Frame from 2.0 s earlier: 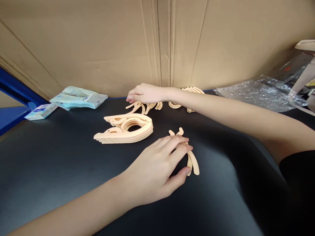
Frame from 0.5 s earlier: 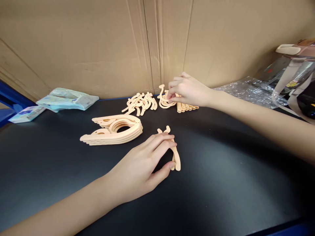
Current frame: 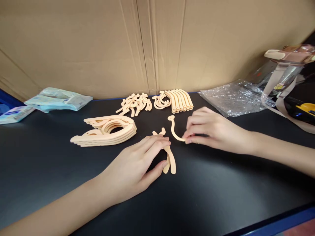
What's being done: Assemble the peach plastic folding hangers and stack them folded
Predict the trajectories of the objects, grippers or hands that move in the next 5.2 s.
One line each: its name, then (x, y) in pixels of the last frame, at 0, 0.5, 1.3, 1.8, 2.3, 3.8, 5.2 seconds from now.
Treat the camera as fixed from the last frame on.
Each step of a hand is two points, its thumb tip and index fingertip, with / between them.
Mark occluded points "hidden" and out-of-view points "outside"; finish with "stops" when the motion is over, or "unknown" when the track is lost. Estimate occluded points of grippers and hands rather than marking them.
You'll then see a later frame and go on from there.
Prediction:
peach plastic hanger hook: (174, 134) (176, 149) stops
peach grooved hanger arm: hidden hidden hidden hidden (191, 102) (171, 129) (171, 129)
peach grooved hanger arm: hidden hidden hidden hidden (193, 99) (171, 123) (171, 123)
peach S-shaped hanger end piece: (170, 156) (169, 167) (170, 167) (170, 167) (170, 167) (172, 179) (165, 172)
peach S-shaped hanger end piece: (167, 161) (167, 173) (167, 174) (166, 174) (166, 175) (169, 182) (183, 186)
left hand: (164, 161)/(171, 148) (166, 166)/(176, 149) (168, 167)/(174, 149) (167, 167)/(174, 149) (166, 168)/(174, 150) (174, 198)/(181, 159) (142, 146)/(157, 146)
right hand: (184, 140)/(184, 141) (186, 148)/(183, 146) (186, 95)/(191, 91) (185, 96)/(191, 98) (185, 98)/(194, 98) (194, 101)/(191, 99) (188, 129)/(184, 127)

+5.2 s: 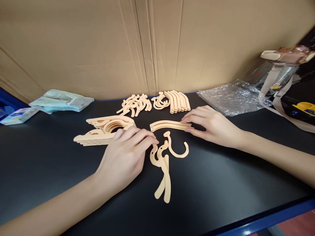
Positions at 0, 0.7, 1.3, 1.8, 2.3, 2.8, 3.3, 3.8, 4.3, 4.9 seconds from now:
peach plastic hanger hook: (176, 155) (181, 157) (178, 147) (181, 152) (190, 138) (197, 112) (194, 108) (192, 112) (185, 112) (188, 109)
peach grooved hanger arm: (170, 127) (170, 127) (170, 127) (170, 127) (170, 127) (170, 127) (173, 132) (175, 139) (176, 168) (124, 194)
peach S-shaped hanger end piece: (164, 169) (162, 172) (161, 176) (157, 187) (169, 188) (172, 174) stops
left hand: (142, 144)/(156, 145) (143, 144)/(158, 144) (145, 145)/(160, 146) (153, 157)/(167, 160) (153, 197)/(175, 187) (158, 154)/(164, 138) (154, 147)/(158, 134) (148, 139)/(156, 129) (147, 138)/(158, 144) (152, 143)/(148, 158)
right hand: (186, 128)/(182, 126) (183, 164)/(186, 151) (187, 146)/(185, 149) (184, 155)/(180, 152) (193, 135)/(192, 139) (201, 116)/(196, 117) (195, 112)/(195, 110) (190, 118)/(190, 114) (184, 135)/(189, 123) (183, 135)/(179, 129)

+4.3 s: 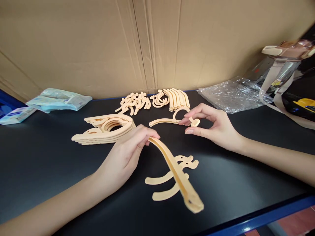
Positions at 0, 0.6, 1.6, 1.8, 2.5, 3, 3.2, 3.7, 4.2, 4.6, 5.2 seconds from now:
peach plastic hanger hook: (185, 109) (187, 106) (185, 113) (184, 113) (184, 117) (186, 120) (187, 121) (183, 128) (185, 126) (187, 121) (188, 125)
peach grooved hanger arm: (175, 167) (121, 193) (152, 147) (154, 153) (160, 151) (160, 155) (161, 154) (161, 145) (165, 148) (164, 149) (168, 151)
left hand: (146, 137)/(157, 142) (150, 141)/(147, 156) (160, 149)/(158, 147) (159, 154)/(164, 150) (160, 154)/(164, 147) (161, 158)/(166, 152) (161, 158)/(162, 156) (157, 150)/(160, 153) (160, 153)/(164, 148) (161, 152)/(163, 150) (160, 153)/(166, 152)
right hand: (183, 133)/(188, 121) (182, 134)/(179, 127) (182, 136)/(185, 134) (183, 133)/(185, 134) (181, 143)/(172, 131) (182, 144)/(171, 128) (182, 145)/(171, 125) (180, 142)/(181, 139) (182, 144)/(174, 130) (182, 138)/(177, 136) (184, 138)/(180, 129)

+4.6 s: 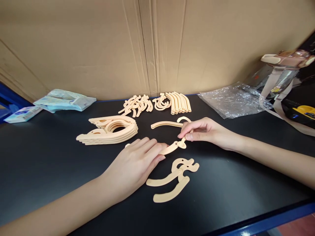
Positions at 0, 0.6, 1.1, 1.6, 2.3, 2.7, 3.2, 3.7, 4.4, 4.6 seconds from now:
peach plastic hanger hook: (188, 125) (190, 128) (190, 127) (188, 134) (189, 130) (175, 120) (177, 116) (170, 115) (168, 121) (169, 120)
peach grooved hanger arm: (166, 151) (170, 153) (171, 154) (175, 158) (171, 156) (160, 150) (157, 148) (154, 147) (150, 146) (150, 145)
peach grooved hanger arm: (170, 123) (170, 123) (170, 123) (170, 123) (170, 123) (170, 123) (171, 124) (181, 126) (182, 117) (180, 113)
left hand: (163, 154)/(165, 153) (162, 155)/(168, 155) (161, 155)/(172, 152) (156, 157)/(175, 156) (153, 158)/(173, 148) (157, 153)/(165, 144) (153, 153)/(166, 137) (152, 151)/(163, 135) (153, 147)/(158, 142) (153, 146)/(157, 142)
right hand: (184, 141)/(178, 139) (185, 141)/(182, 132) (186, 141)/(182, 132) (185, 148)/(184, 138) (182, 146)/(183, 138) (186, 127)/(183, 116) (181, 130)/(178, 122) (193, 129)/(194, 127) (191, 113)/(198, 126) (191, 112)/(194, 120)

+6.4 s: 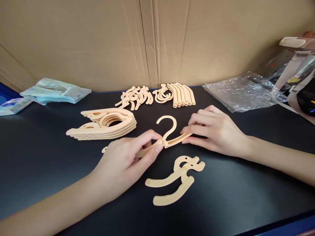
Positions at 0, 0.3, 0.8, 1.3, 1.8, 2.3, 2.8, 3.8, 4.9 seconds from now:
peach plastic hanger hook: (175, 124) (176, 125) (177, 125) (178, 125) (175, 122) (169, 118) (161, 111) (172, 120) (181, 132)
peach grooved hanger arm: (144, 152) (140, 154) (141, 156) (139, 156) (137, 156) (143, 153) (150, 143) (169, 151) (168, 161)
peach grooved hanger arm: (179, 139) (179, 141) (178, 143) (178, 145) (179, 148) (179, 143) (183, 132) (196, 127) (184, 124)
left hand: (161, 144)/(162, 149) (164, 144)/(162, 152) (165, 145)/(165, 150) (162, 149)/(160, 157) (162, 145)/(159, 155) (157, 143)/(159, 145) (158, 145)/(163, 133) (155, 158)/(177, 148) (163, 163)/(162, 166)
right hand: (183, 139)/(183, 134) (183, 140)/(184, 134) (183, 142)/(185, 136) (183, 143)/(185, 137) (184, 148)/(187, 138) (183, 147)/(187, 139) (184, 133)/(191, 129) (191, 124)/(194, 126) (185, 149)/(190, 142)

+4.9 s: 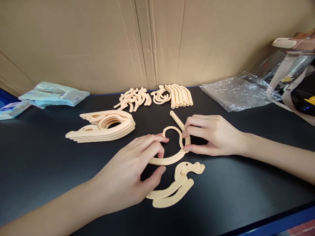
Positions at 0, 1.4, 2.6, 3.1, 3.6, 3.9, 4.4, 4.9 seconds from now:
peach plastic hanger hook: (179, 132) (175, 125) stops
peach grooved hanger arm: (166, 161) (178, 150) (176, 144) (176, 144) (179, 142) (179, 141) (177, 144) (177, 151)
peach grooved hanger arm: (181, 125) (179, 118) (179, 118) (179, 118) (177, 117) stops
peach S-shaped hanger end piece: (176, 184) (174, 182) (164, 155) (169, 163) (165, 157) (151, 155) (148, 148) (148, 156)
left hand: (161, 163)/(161, 166) (169, 183)/(173, 180) (147, 144)/(158, 144) (174, 177)/(167, 169) (154, 161)/(165, 160) (147, 148)/(156, 149) (153, 147)/(144, 157) (165, 162)/(142, 164)
right hand: (183, 148)/(187, 142) (192, 182)/(192, 159) (184, 166)/(191, 160) (181, 167)/(195, 167) (197, 132)/(200, 142) (200, 132)/(195, 137) (184, 146)/(185, 145) (186, 154)/(189, 153)

